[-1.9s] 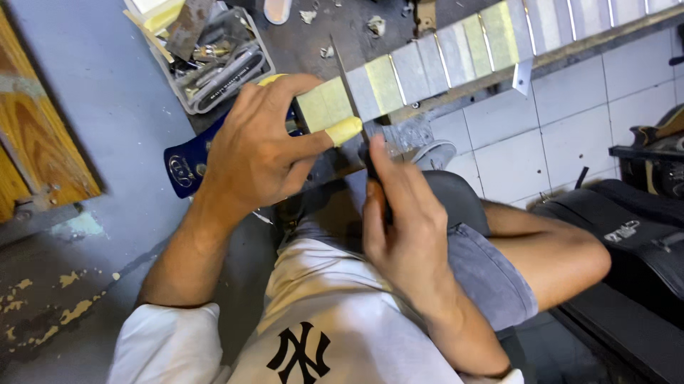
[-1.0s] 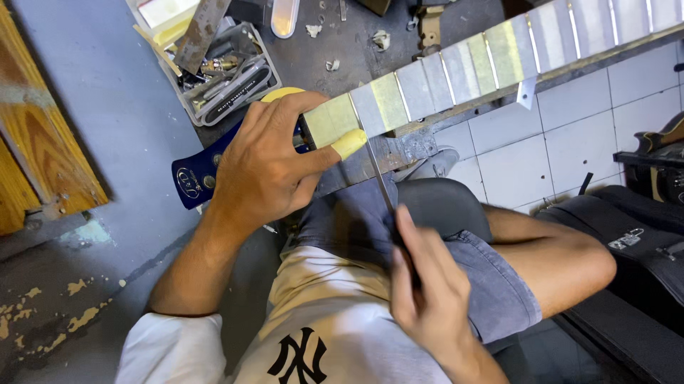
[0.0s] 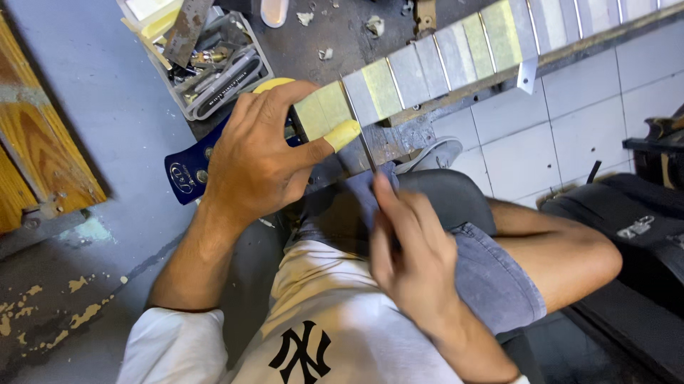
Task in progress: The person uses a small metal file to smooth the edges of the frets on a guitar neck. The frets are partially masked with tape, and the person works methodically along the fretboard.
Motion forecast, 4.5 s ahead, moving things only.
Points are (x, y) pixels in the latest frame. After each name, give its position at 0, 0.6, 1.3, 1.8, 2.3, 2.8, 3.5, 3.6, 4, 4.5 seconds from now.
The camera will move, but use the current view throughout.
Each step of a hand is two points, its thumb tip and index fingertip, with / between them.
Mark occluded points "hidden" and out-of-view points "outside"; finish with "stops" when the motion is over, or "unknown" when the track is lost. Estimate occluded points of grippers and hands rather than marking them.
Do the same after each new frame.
small metal file with blue-black handle: (376, 174) (377, 181) (364, 143) (382, 204) (378, 186) (361, 145) (383, 195) (376, 174) (379, 187) (381, 190)
left hand: (308, 135)/(333, 139) (301, 135)/(344, 128) (309, 136)/(324, 145) (311, 143)/(325, 139) (307, 138)/(328, 138) (307, 138)/(325, 139) (313, 137)/(328, 138) (313, 139)/(323, 145) (319, 139)/(328, 142) (316, 129)/(344, 135)
right hand: (387, 214)/(381, 182) (389, 226)/(383, 195) (382, 191)/(377, 148) (396, 260)/(399, 226) (392, 231)/(386, 195) (363, 211)/(366, 151) (400, 255)/(369, 267) (389, 243)/(370, 255) (393, 254)/(393, 281) (396, 247)/(369, 258)

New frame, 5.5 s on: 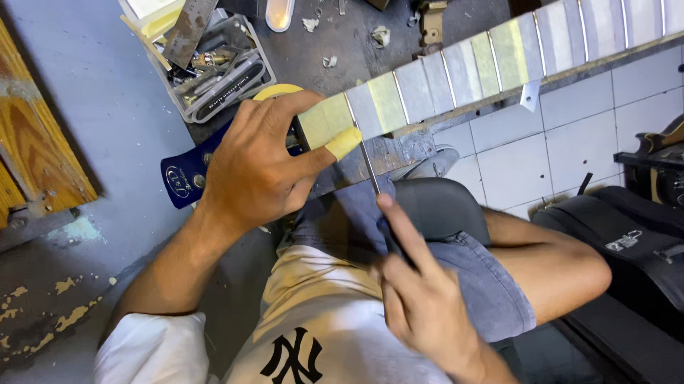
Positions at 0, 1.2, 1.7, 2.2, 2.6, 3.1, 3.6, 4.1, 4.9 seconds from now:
small metal file with blue-black handle: (381, 201) (385, 210) (391, 176) (383, 214) (383, 217) (384, 216) (381, 190) (369, 157) (371, 160)
left hand: (304, 148)/(338, 145) (314, 141)/(346, 142) (316, 144)/(336, 149) (314, 147)/(334, 150) (314, 140)/(348, 140) (311, 145)/(327, 150) (310, 137)/(347, 140) (324, 143)/(332, 158) (333, 144)/(345, 148)
right hand: (389, 264)/(385, 284) (403, 266)/(387, 299) (417, 235)/(374, 234) (397, 265)/(399, 220) (397, 266)/(401, 223) (396, 263)/(389, 227) (391, 232)/(387, 197) (381, 198)/(375, 176) (380, 196)/(380, 210)

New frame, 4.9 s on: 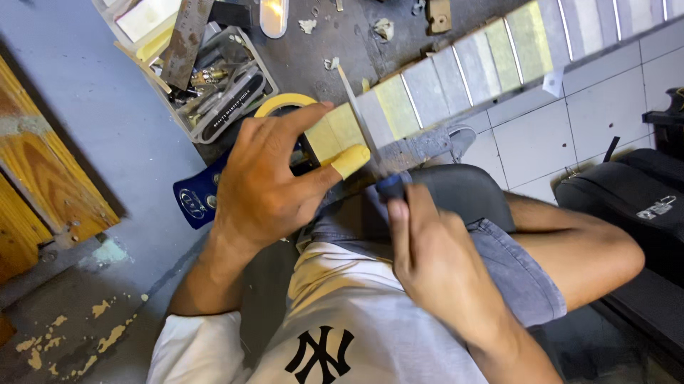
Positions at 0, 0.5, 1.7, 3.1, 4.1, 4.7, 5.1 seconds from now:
small metal file with blue-black handle: (382, 166) (382, 167) (386, 172) (393, 206) (388, 186) (396, 214) (376, 160)
left hand: (340, 158)/(353, 161) (330, 156)/(350, 162) (333, 155)/(340, 163) (325, 152)/(355, 145) (332, 151)/(359, 147) (315, 157)/(324, 167) (309, 158)/(343, 155)
right hand: (393, 204)/(394, 216) (394, 208)/(398, 211) (400, 204)/(392, 218) (406, 261)/(412, 220) (406, 238)/(412, 194) (407, 264)/(403, 230) (393, 235)/(384, 176)

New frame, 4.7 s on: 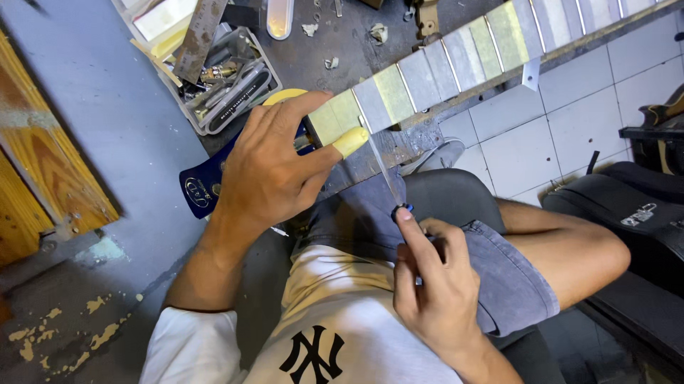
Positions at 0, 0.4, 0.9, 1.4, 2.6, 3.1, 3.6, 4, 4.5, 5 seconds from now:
small metal file with blue-black handle: (398, 202) (377, 151) (399, 203) (388, 182) (383, 177) (384, 198) (389, 190) (382, 177) (381, 167) (383, 184)
left hand: (322, 145)/(331, 153) (316, 148)/(349, 142) (320, 143)/(334, 145) (322, 146)/(345, 135) (318, 146)/(354, 132) (333, 142)/(351, 144) (330, 141)/(352, 136) (327, 142)/(337, 153) (326, 144)/(348, 142) (319, 142)/(343, 151)
right hand: (409, 251)/(405, 215) (394, 224)/(386, 165) (412, 258)/(404, 214) (402, 248)/(394, 188) (400, 229)/(392, 187) (390, 243)/(392, 210) (400, 244)/(395, 201) (395, 223)/(390, 187) (395, 228)/(394, 176) (402, 229)/(402, 193)

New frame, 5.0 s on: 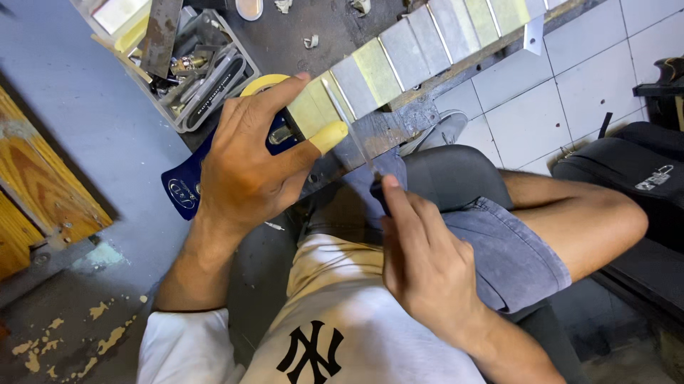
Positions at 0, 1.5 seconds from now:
small metal file with blue-black handle: (373, 173) (383, 185)
left hand: (300, 133)/(327, 141) (304, 135)/(340, 136)
right hand: (396, 219)/(392, 182) (398, 254)/(385, 198)

